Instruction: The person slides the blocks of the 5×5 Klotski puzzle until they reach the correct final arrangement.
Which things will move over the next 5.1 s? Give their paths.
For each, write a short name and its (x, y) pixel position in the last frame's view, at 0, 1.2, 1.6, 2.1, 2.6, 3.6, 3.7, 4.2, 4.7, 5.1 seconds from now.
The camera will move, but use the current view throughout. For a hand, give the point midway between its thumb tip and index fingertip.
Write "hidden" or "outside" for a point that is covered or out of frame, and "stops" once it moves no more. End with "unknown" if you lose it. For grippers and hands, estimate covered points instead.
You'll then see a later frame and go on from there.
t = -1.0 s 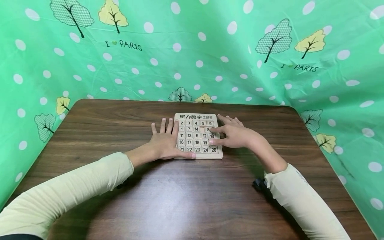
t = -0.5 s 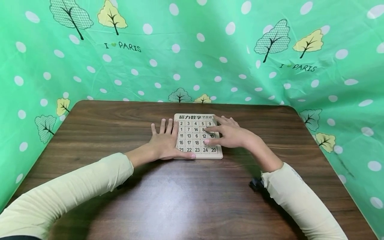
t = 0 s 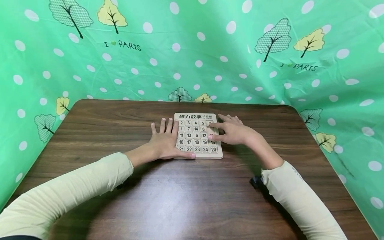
number 4 tile: (196, 123) (196, 123) (196, 123) (196, 123) (196, 123) (203, 123) (203, 123) (203, 123) (203, 123) hidden
right hand: (215, 132) (210, 131) (208, 130) (215, 130) (210, 130) (211, 130) (212, 131) (207, 131) (196, 131) (202, 131)

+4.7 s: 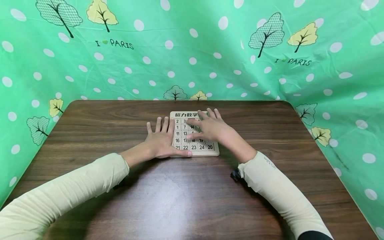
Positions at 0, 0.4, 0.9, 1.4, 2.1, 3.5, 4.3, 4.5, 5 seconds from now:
number 2 tile: (178, 121) (178, 121) (178, 121) (178, 121) (185, 121) stops
right hand: (191, 129) (197, 129) (196, 130) (185, 130) (193, 131) (190, 127) (192, 138) (188, 138) (186, 137)

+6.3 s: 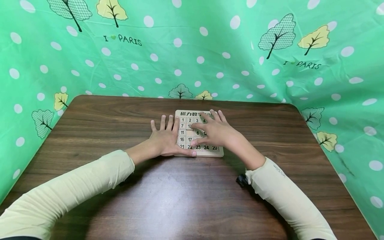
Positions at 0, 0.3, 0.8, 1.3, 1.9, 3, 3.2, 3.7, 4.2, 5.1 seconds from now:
right hand: (196, 136) (199, 137) (205, 141) (198, 142) (203, 137) (196, 136) (194, 135) (201, 134) (192, 134) (197, 136)

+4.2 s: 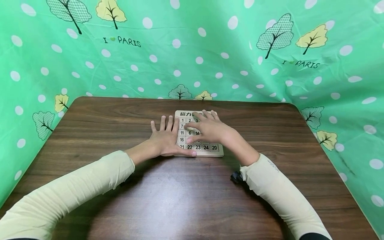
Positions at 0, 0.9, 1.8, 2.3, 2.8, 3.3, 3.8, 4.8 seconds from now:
number 7 tile: (182, 126) (190, 126) stops
right hand: (192, 134) (196, 136) (189, 141) (190, 136) (196, 142) (190, 143) (191, 139) (194, 135)

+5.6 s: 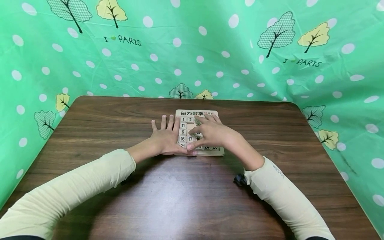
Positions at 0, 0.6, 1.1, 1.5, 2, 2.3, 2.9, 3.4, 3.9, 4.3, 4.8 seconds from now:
number 7 tile: (190, 132) (191, 132) (191, 132) (191, 132) (191, 132) (191, 132) (191, 132) (191, 132) (191, 132) (198, 132) (198, 131)
right hand: (194, 141) (188, 135) (188, 135) (199, 135) (195, 136) (197, 136) (202, 138) (202, 136) (196, 141) (204, 140) (198, 136)

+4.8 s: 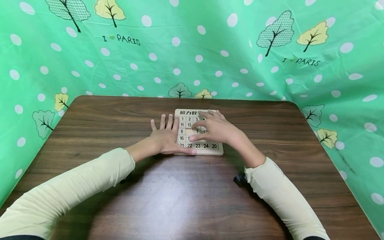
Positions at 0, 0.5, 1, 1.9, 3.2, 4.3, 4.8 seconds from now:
number 13 tile: (190, 125) (190, 129) (190, 132) (190, 132) (190, 131) (198, 132) (197, 132)
right hand: (197, 135) (196, 138) (199, 136) (197, 134) (196, 139) (205, 140) (201, 137)

